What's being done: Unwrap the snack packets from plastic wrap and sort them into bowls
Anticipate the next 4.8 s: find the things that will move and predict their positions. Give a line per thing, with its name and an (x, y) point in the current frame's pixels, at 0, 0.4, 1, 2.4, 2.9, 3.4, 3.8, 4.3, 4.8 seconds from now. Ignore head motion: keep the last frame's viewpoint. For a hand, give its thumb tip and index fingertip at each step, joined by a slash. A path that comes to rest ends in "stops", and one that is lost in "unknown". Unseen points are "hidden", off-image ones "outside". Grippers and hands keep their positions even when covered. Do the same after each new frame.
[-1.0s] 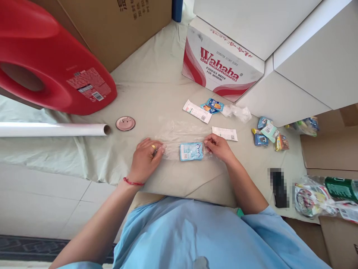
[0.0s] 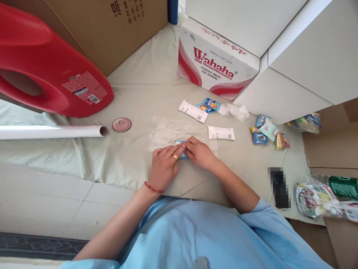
blue snack packet: (182, 149) (187, 150) (188, 150) (188, 145) (187, 145) (177, 145) (179, 143) (273, 152) (267, 146)
clear plastic wrap sheet: (175, 137) (177, 139) (173, 137) (190, 145) (200, 156) (177, 145) (179, 143) (273, 152) (267, 146)
left hand: (175, 158)/(186, 150) (178, 156)/(190, 148) (179, 157)/(190, 151) (191, 157)/(198, 148) (190, 161)/(198, 152) (177, 164)/(185, 163) (169, 157)/(174, 158) (177, 156)/(181, 158) (177, 154)/(179, 154)
right hand: (186, 150)/(180, 148) (191, 129)/(191, 117) (192, 150)/(189, 149) (195, 161)/(188, 159) (209, 151)/(210, 153) (178, 140)/(179, 140) (176, 147)/(179, 142) (280, 148)/(277, 145) (275, 145)/(271, 141)

